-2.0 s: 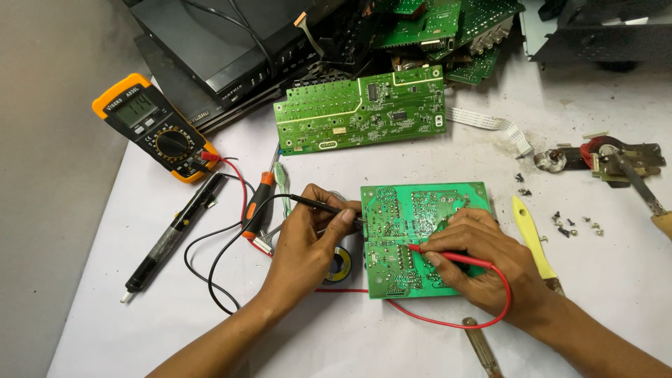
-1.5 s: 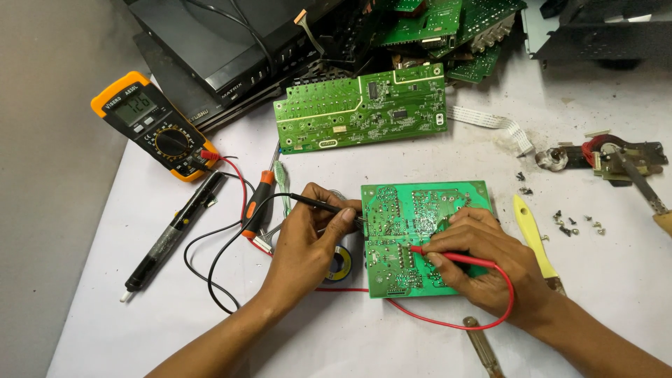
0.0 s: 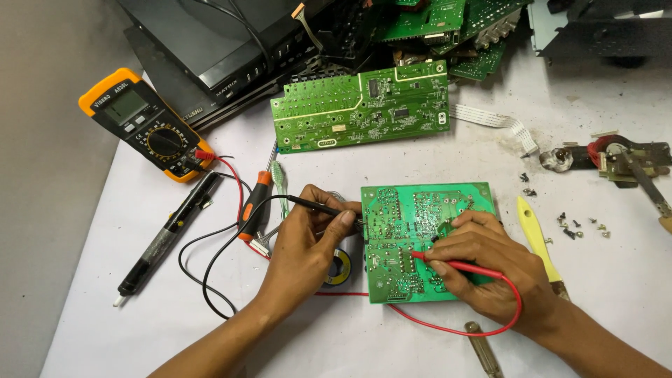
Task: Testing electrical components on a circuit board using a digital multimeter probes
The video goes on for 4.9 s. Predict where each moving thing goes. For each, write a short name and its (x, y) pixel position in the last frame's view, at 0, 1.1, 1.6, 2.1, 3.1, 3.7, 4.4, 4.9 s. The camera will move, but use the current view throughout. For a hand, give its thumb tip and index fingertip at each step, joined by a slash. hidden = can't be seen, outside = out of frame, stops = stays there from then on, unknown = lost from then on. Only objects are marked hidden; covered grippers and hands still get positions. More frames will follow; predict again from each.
red multimeter probe: (455, 265) (456, 269) (464, 263) stops

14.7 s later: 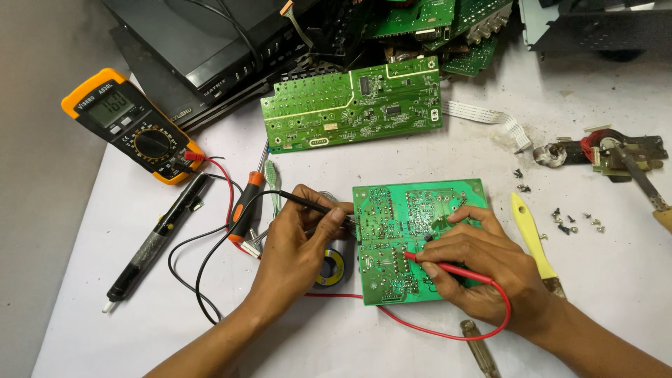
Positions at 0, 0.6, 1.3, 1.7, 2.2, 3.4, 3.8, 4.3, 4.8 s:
red multimeter probe: (446, 267) (447, 268) (450, 272) (452, 278) (452, 277) (452, 280) stops
right hand: (424, 264)/(422, 260) (424, 263)/(423, 262) (426, 267)/(429, 269) (429, 273)/(426, 271) (429, 272)/(427, 272) (430, 275)/(425, 275) (430, 275)/(425, 275) (431, 273)/(426, 275) (430, 279)/(427, 279)

